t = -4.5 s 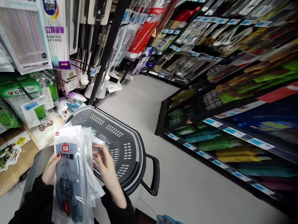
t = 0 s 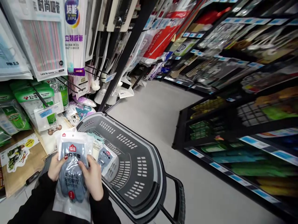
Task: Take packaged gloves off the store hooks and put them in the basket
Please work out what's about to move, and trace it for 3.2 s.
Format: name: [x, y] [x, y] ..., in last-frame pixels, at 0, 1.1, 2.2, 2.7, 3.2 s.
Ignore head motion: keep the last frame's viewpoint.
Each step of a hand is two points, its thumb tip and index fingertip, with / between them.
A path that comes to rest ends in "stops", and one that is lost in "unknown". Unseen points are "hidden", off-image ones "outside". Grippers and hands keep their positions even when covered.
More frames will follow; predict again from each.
blue-gray gloves pack: [73, 175] [152, 184] [111, 159] [108, 159] [105, 159]
left hand: [66, 155]/[68, 152] [68, 163]/[67, 154] [67, 159]/[63, 145] [65, 160]/[61, 148] [67, 158]/[66, 152]
right hand: [79, 160]/[80, 164] [134, 158]/[132, 158] [114, 149]/[116, 150] unknown

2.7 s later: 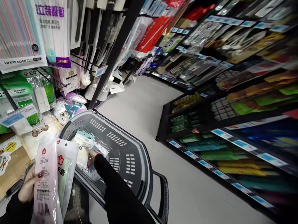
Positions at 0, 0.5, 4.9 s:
left hand: [45, 172]/[43, 156] [48, 170]/[48, 161] unknown

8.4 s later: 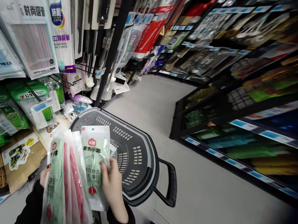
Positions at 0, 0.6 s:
bunch of pink and green glove packs: [65, 180] [75, 182]
left hand: [52, 167]/[50, 167] [65, 167]/[67, 166]
right hand: [104, 163]/[104, 160] [97, 165]/[94, 159]

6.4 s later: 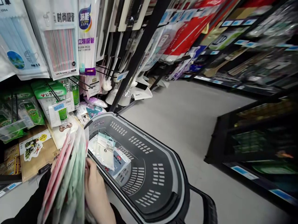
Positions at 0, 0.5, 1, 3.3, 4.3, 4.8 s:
bunch of pink and green glove packs: [68, 177] [75, 176] [82, 175] [62, 188] [57, 190] [70, 186]
pink gloves pack: hidden hidden [73, 174] [159, 199] [107, 169] [94, 167]

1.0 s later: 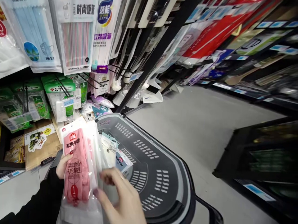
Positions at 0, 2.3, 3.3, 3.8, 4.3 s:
bunch of pink and green glove packs: [86, 171] [65, 181] [61, 182] [73, 180] [89, 178]
pink gloves pack: [77, 169] [167, 205] [111, 169] [99, 165] hidden
left hand: [75, 150]/[76, 151] [64, 161]/[66, 156] [62, 164]/[61, 160] unknown

